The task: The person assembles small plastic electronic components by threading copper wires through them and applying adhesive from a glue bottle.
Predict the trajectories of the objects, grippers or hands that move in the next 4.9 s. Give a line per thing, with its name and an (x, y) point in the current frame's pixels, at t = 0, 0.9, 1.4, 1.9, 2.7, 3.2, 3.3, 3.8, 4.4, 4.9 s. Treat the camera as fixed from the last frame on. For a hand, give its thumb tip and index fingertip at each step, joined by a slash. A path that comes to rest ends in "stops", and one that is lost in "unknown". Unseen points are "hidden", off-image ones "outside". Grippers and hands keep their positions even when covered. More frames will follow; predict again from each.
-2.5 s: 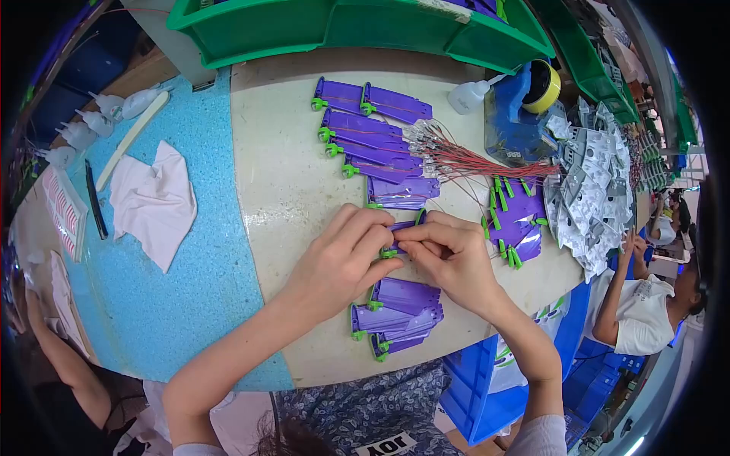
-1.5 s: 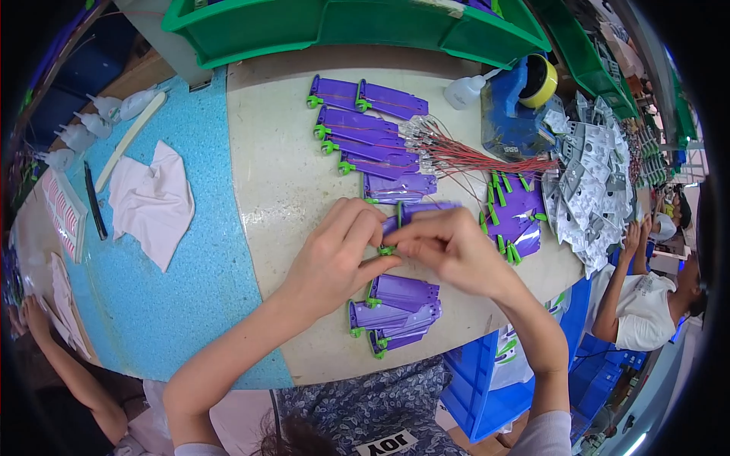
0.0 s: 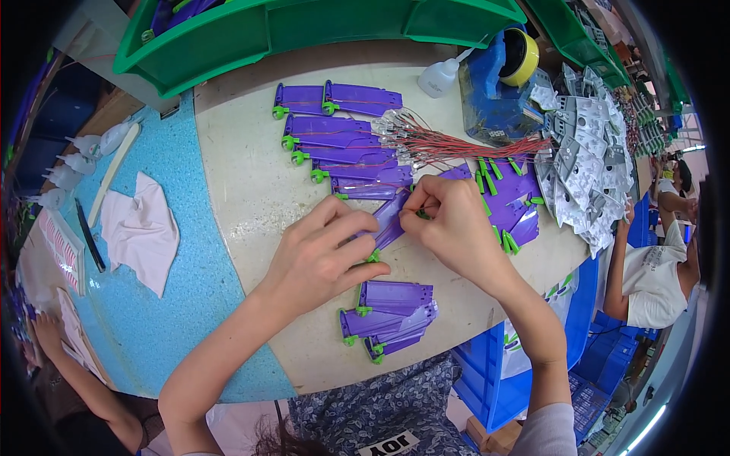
purple plastic wing with green tip: (386, 226) (381, 223) (387, 221) (363, 236) (341, 193) stops
purple plastic wing with green tip: (447, 182) (446, 191) (446, 191) (446, 191) (446, 191) (446, 191) (446, 191) (410, 208) (415, 204) (367, 228)
purple plastic wing with green tip: (364, 99) (364, 99) (364, 99) (364, 99) (410, 137) (429, 207) (392, 141) (340, 108) stops
purple plastic wing with green tip: (397, 295) (397, 295) (397, 295) (397, 295) (397, 295) (397, 295) (397, 295) (373, 260) (396, 260) (377, 288)
left hand: (379, 270)/(352, 256) (371, 268)/(373, 228) (376, 271)/(377, 238) (370, 260)/(366, 218) (355, 142)/(355, 106) (430, 229)/(448, 201) (381, 168)/(392, 129) (353, 280)/(355, 256) (405, 272)/(387, 236) (354, 262)/(338, 227)
right hand: (407, 216)/(412, 212) (490, 172)/(490, 188) (391, 255)/(381, 236) (377, 223)/(384, 224) (449, 153)/(461, 141) (482, 178)/(496, 161) (573, 157)/(586, 142) (419, 233)/(424, 226) (430, 213)/(434, 205) (357, 231)/(356, 224)

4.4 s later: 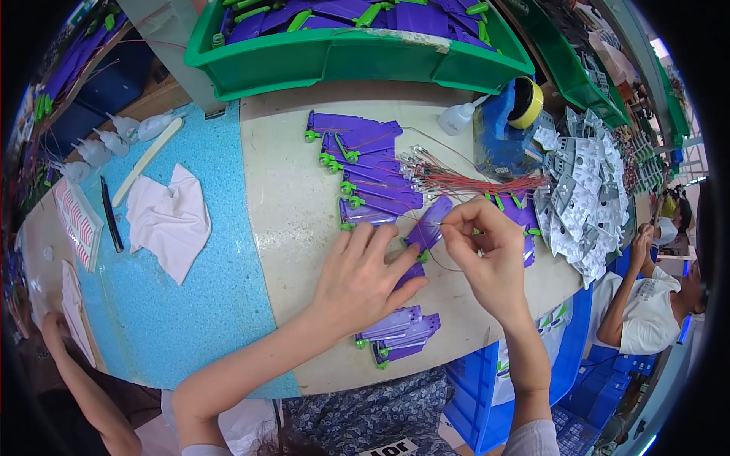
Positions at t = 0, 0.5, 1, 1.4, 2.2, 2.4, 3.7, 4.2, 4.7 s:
purple plastic wing with green tip: (429, 225) (384, 243) (385, 240) (386, 240) (389, 233) (393, 230) (391, 233) (378, 219) (378, 219)
purple plastic wing with green tip: (407, 274) (388, 297) (388, 297) (388, 297) (388, 297) (388, 297) (388, 297) (387, 272) (383, 264)
left hand: (413, 286)/(401, 252) (369, 273)/(360, 240) (376, 272)/(367, 250) (373, 273)/(364, 252) (377, 277)/(363, 259) (380, 278)/(370, 259) (378, 268)/(375, 255) (366, 297)/(374, 275) (380, 286)/(379, 244)
right hand: (440, 234)/(444, 227) (375, 246)/(375, 239) (387, 256)/(379, 247) (383, 266)/(376, 258) (401, 271)/(406, 265) (408, 227)/(418, 225) (398, 254)/(390, 235) (460, 140)/(464, 131) (386, 269)/(392, 264)

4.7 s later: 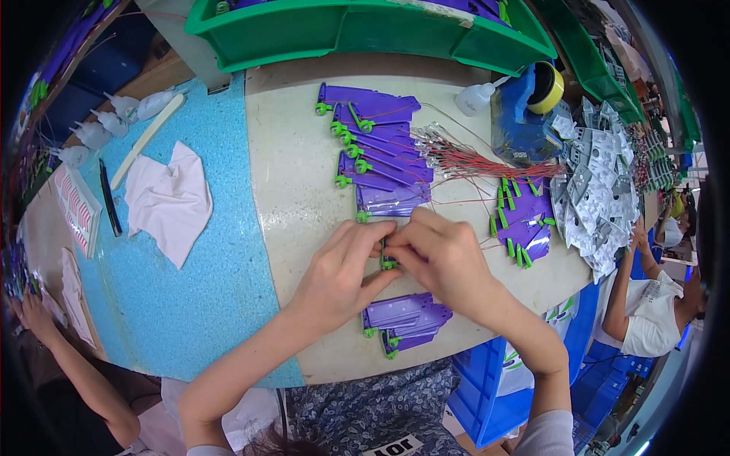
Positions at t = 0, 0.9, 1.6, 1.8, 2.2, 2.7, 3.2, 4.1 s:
purple plastic wing with green tip: (394, 249) (408, 241) (411, 234) (410, 235) (418, 232) (417, 233) (419, 231) (402, 231)
left hand: (389, 272)/(390, 227) (393, 271)/(386, 256) (399, 276)/(388, 256) (396, 276)/(385, 259) (398, 281)/(398, 262) (396, 276)/(412, 236) (398, 275)/(417, 221) (398, 256)/(399, 218)
right hand: (396, 254)/(403, 249) (406, 264)/(397, 248) (419, 236)/(421, 234) (422, 234)/(432, 232) (434, 235)/(441, 227) (540, 149)/(537, 169) (417, 264)/(401, 249) (457, 141)/(464, 142)

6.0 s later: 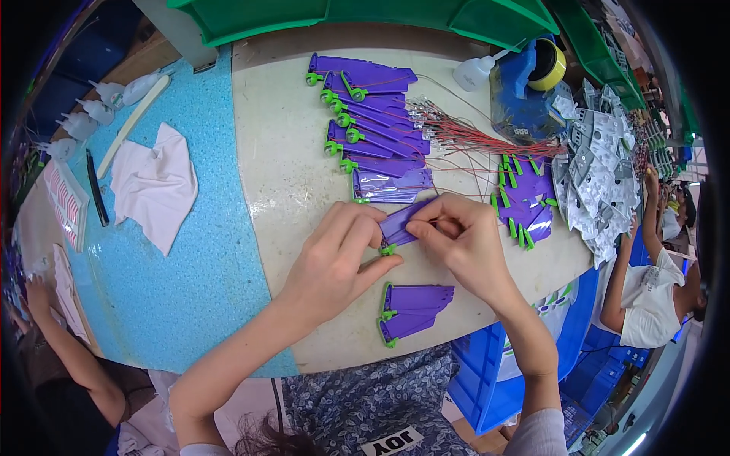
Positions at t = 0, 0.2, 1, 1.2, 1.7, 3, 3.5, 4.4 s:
purple plastic wing with green tip: (404, 223) (405, 219) (411, 218) (415, 222) (411, 219) (396, 190) stops
purple plastic wing with green tip: (419, 299) (419, 299) (419, 299) (419, 299) (419, 299) (412, 247) (414, 243) (411, 225)
left hand: (390, 261)/(374, 241) (390, 262)/(375, 248) (387, 268)/(374, 250) (394, 267)/(414, 215) (391, 262)/(398, 237) (385, 263)/(387, 240) (391, 270)/(385, 239) (393, 270)/(381, 250)
right hand: (406, 237)/(409, 235) (413, 225)/(423, 227) (542, 133)/(541, 147) (461, 247)/(447, 243) (429, 239)/(426, 221) (597, 220)/(610, 195) (401, 248)/(399, 238) (421, 233)/(428, 229)

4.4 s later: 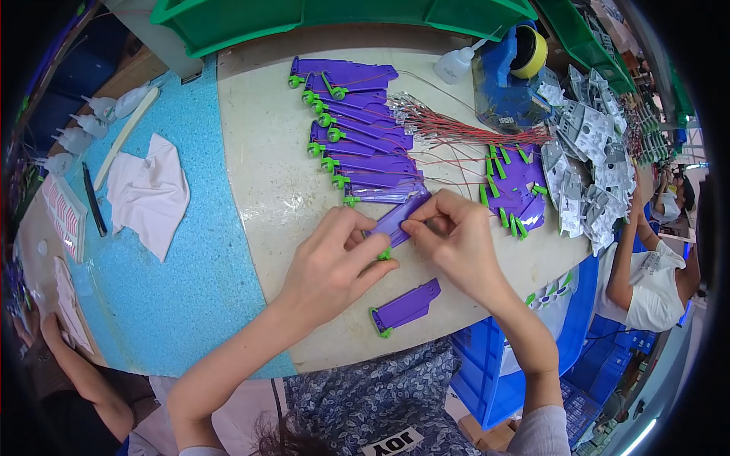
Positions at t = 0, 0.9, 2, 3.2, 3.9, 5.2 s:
purple plastic wing with green tip: (399, 221) (401, 215) (403, 216) (389, 199) stops
purple plastic wing with green tip: (405, 307) (405, 307) (405, 307) (393, 245) (387, 251) (392, 237)
left hand: (384, 267)/(370, 248) (383, 272)/(355, 258) (386, 260)/(393, 236) (377, 269)/(387, 246) (390, 267)/(383, 229) (386, 272)/(377, 250)
right hand: (411, 229)/(418, 224) (555, 119)/(549, 132) (458, 207)/(461, 189) (421, 99)/(420, 99) (398, 243)/(397, 237) (396, 254)/(389, 248)

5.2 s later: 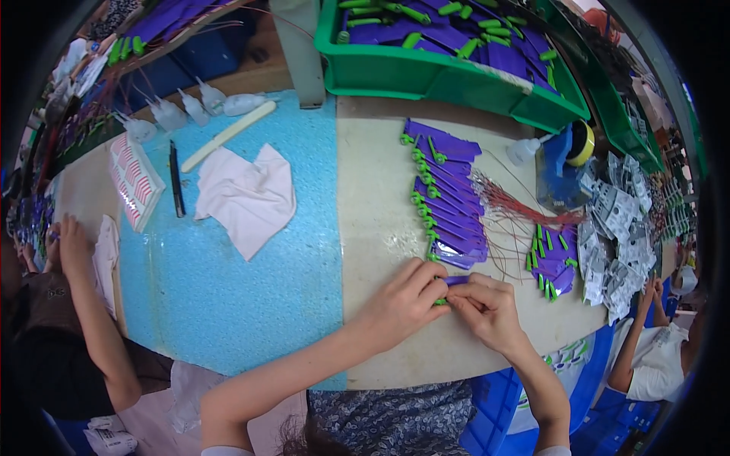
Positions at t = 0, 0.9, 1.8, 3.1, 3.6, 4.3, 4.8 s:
small white glue bottle: (522, 150) (522, 150) (522, 150) (522, 150) (522, 150) (509, 240) (493, 213)
purple plastic wing with green tip: (429, 132) (429, 132) (429, 132) (429, 132) (429, 132) (422, 194) (420, 197)
bunch of wired purple wings: (451, 202) (451, 202) (451, 202) (451, 202) (459, 205) (440, 296) (440, 296)
left hand: (441, 312)/(440, 292) (435, 308)/(428, 293) (430, 312)/(451, 277) (433, 309)/(446, 269) (441, 163)/(438, 123) (401, 214)/(411, 181) (404, 223)/(403, 161)
right hand: (452, 299)/(448, 292) (456, 277)/(463, 281) (572, 199)/(567, 209) (459, 275)/(469, 272) (518, 158)/(543, 138) (501, 242)/(497, 242) (483, 213)/(487, 213)

